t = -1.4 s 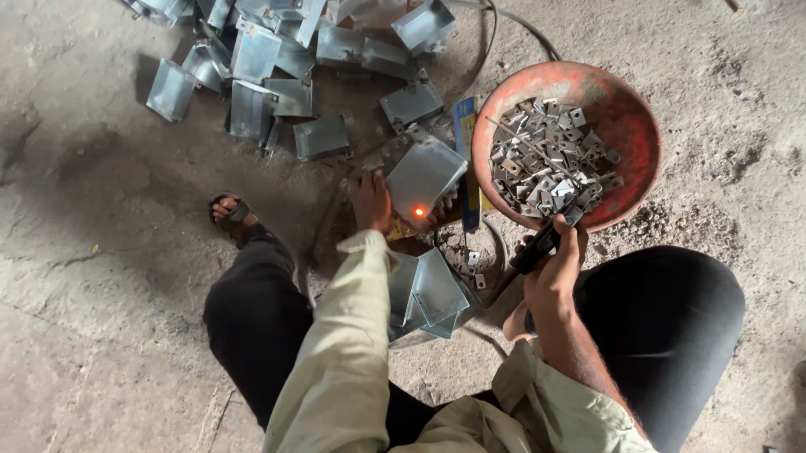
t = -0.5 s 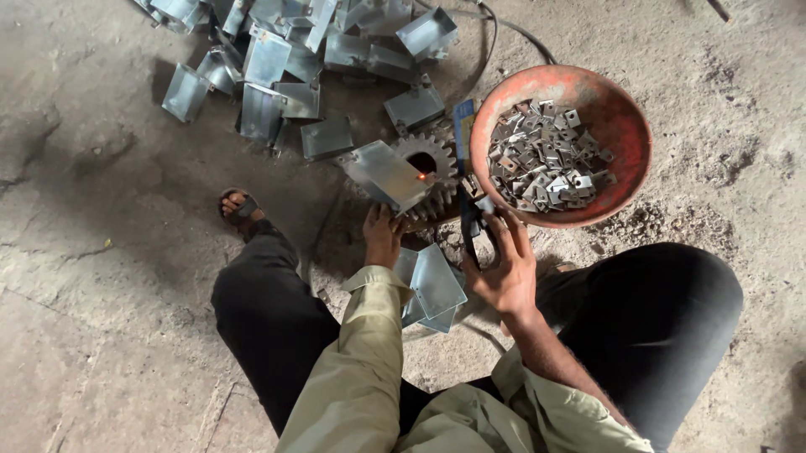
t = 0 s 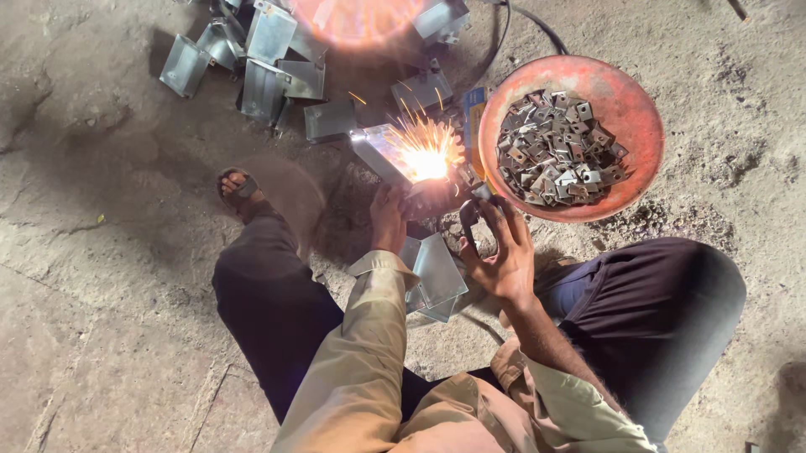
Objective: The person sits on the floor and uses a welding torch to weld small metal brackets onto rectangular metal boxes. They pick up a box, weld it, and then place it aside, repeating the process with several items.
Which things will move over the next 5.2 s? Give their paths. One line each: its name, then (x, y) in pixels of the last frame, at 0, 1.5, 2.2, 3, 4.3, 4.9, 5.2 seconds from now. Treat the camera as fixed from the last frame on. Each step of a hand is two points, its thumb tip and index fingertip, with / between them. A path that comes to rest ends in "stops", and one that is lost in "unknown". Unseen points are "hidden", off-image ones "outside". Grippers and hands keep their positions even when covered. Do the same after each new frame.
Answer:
black welding electrode holder: (476, 216) (506, 203) (544, 191) (548, 191) (586, 188) (607, 200) (604, 201)
rectangular metal box: (390, 154) (391, 154) (379, 105) (313, 71) stops
rectangular metal box: (411, 255) (411, 255) (411, 255) (395, 255) (429, 138) (427, 156) (427, 156)
left hand: (401, 191)/(400, 181) (397, 191)/(396, 187) (379, 141)/(367, 119) (403, 281)/(402, 283) (424, 139)/(409, 121) (524, 187)/(517, 168) (506, 170)/(500, 157)
right hand: (466, 240)/(484, 199) (483, 218)/(525, 189) (519, 207)/(560, 187) (530, 201)/(565, 179) (571, 193)/(604, 184) (596, 199)/(627, 200) (594, 201)/(624, 201)

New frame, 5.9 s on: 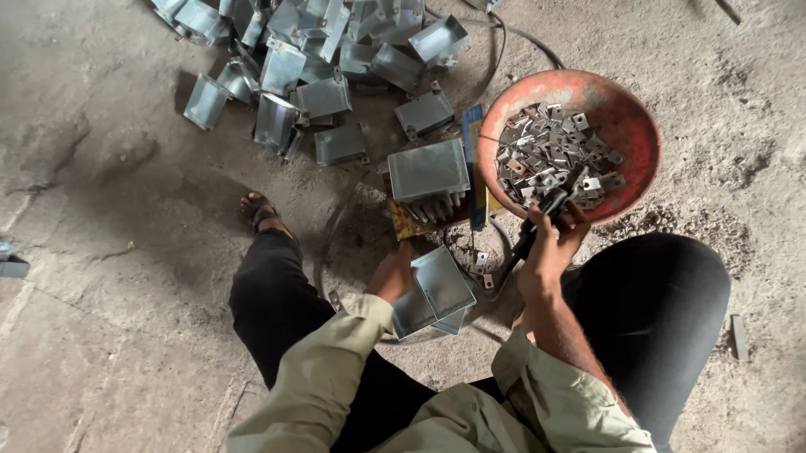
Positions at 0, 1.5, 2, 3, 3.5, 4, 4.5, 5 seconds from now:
black welding electrode holder: (549, 210) (491, 211) (494, 210) (457, 225) (464, 229) (472, 229) (464, 229) (518, 210)
small metal bracket: hidden (403, 200) (419, 202) (414, 198) (420, 201) (422, 202) stops
left hand: (413, 268)/(411, 243) (401, 198)/(403, 193) (419, 207)/(413, 210) (411, 205)/(414, 209) (415, 210)/(416, 211) (417, 210)/(414, 213) (415, 208)/(420, 212) (414, 208)/(416, 223)
right hand: (536, 213)/(570, 205) (475, 222)/(507, 202) (472, 223)/(511, 203) (443, 250)/(482, 212) (446, 250)/(475, 211) (455, 252)/(488, 212) (447, 253)/(473, 209) (498, 227)/(540, 193)

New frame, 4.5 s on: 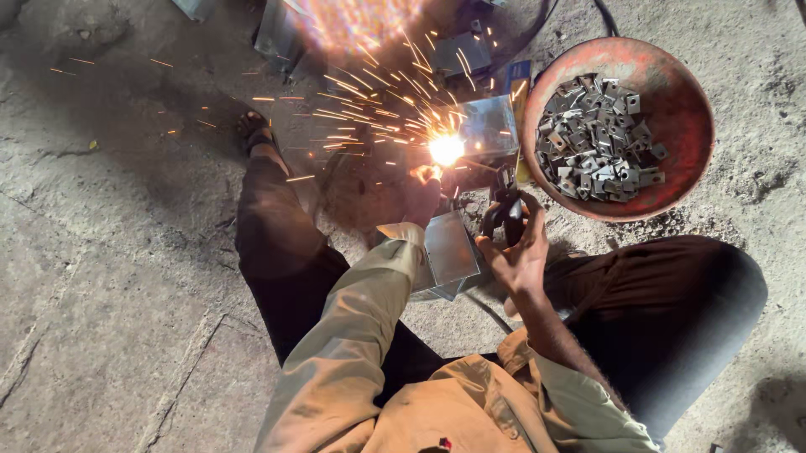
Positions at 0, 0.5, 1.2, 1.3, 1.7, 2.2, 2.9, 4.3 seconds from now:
black welding electrode holder: (508, 214) (572, 203) (590, 208) (592, 207) (595, 208) (604, 208) (555, 205) (514, 203)
rectangular metal box: (476, 128) (476, 128) (466, 137) (467, 140) (472, 212) (474, 210) (425, 118) (425, 120)
small metal bracket: (446, 167) (449, 169) (444, 179) (451, 186) hidden hidden (468, 135) hidden
left hand: (434, 171)/(439, 176) (434, 171)/(432, 187) (417, 120)/(412, 117) (414, 133)/(406, 128) (448, 185)/(433, 178) (455, 223)/(451, 222) (428, 154)/(429, 153) (423, 156)/(427, 157)
right hand: (483, 236)/(523, 193) (544, 217)/(601, 189) (573, 214)/(613, 203) (572, 216)/(613, 204) (580, 213)/(618, 203) (586, 216)/(626, 206) (523, 221)/(581, 189) (499, 216)/(534, 174)

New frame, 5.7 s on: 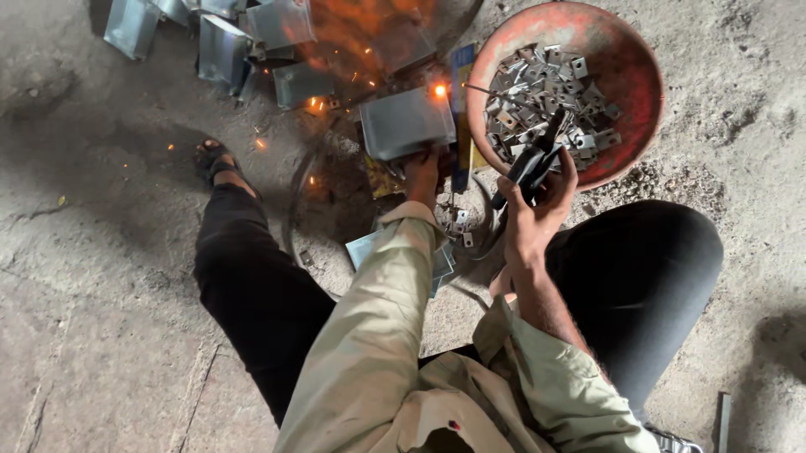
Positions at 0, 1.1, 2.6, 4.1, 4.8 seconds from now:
black welding electrode holder: (531, 164) (493, 173) (451, 199) (446, 197) (542, 188)
left hand: (437, 148)/(443, 151) (391, 160)/(397, 160) (389, 160)/(394, 166) (389, 156)/(392, 160) (369, 100)/(360, 94)
right hand: (503, 182)/(563, 148) (469, 193)/(514, 153) (428, 221)/(462, 174) (429, 217)/(453, 173) (525, 194)/(572, 174)

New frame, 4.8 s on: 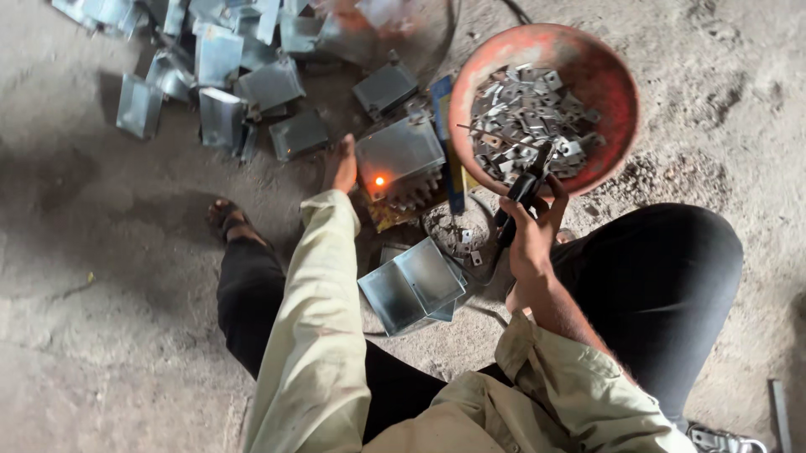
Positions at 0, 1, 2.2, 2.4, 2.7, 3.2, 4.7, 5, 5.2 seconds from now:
black welding electrode holder: (523, 195) (474, 207) (462, 205) (461, 203) (463, 201) (509, 189) (521, 185) (532, 185) (535, 185)
rectangular metal box: (399, 155) (379, 158) (373, 148) (369, 150) (373, 153) (366, 162) hidden hidden hidden
rectangular metal box: (429, 274) (429, 274) (429, 274) (429, 274) (429, 274) (429, 274) (425, 263) (399, 209) (389, 161)
small metal bracket: (417, 115) (332, 150) hidden hidden hidden hidden hidden hidden hidden
small metal bracket: (383, 195) (426, 151) hidden hidden hidden hidden hidden hidden hidden
left hand: (353, 139)/(345, 135) (379, 186)/(377, 187) (386, 184)/(385, 178) (386, 184)/(384, 180) (388, 185)/(385, 180) (375, 190)/(368, 178) (445, 273)/(442, 271) (390, 198)/(372, 195) (353, 159)/(352, 155)
right hand: (507, 203)/(549, 178) (459, 238)/(489, 187) (454, 233)/(474, 178) (455, 229)/(475, 176) (455, 230)/(475, 175) (481, 206)/(530, 170) (497, 195)/(546, 165) (511, 191)/(564, 168) (514, 190)/(564, 166)

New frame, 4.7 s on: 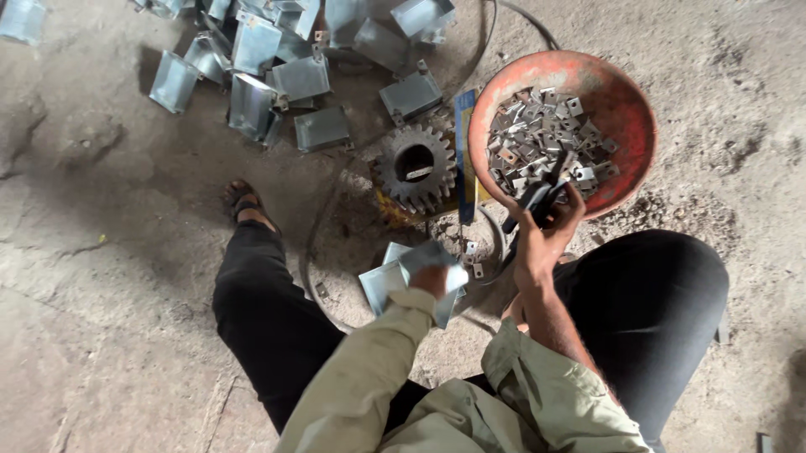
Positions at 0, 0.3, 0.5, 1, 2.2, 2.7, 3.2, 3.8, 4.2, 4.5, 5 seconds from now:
black welding electrode holder: (539, 201) (550, 203) (552, 203) (553, 199) (591, 207) (552, 202) (480, 216) (451, 229) stops
rectangular metal box: (433, 267) (417, 209) (412, 162) (401, 160) (423, 161) stops
small metal bracket: hidden hidden hidden hidden (505, 183) (411, 200) (400, 198) (407, 197) stops
left hand: (451, 281)/(449, 278) (409, 198)/(391, 193) (378, 156)/(377, 153) (377, 168)/(374, 172) (513, 183)/(504, 177) (406, 204)/(409, 199) (403, 204)/(405, 208) (402, 200)/(408, 206) stops
right hand: (514, 208)/(565, 184) (528, 205)/(583, 190) (531, 205)/(583, 188) (532, 201)/(582, 187) (573, 208)/(621, 204) (533, 208)/(581, 192) (456, 233)/(505, 198) (431, 250)/(463, 207) (427, 253)/(456, 209) stops

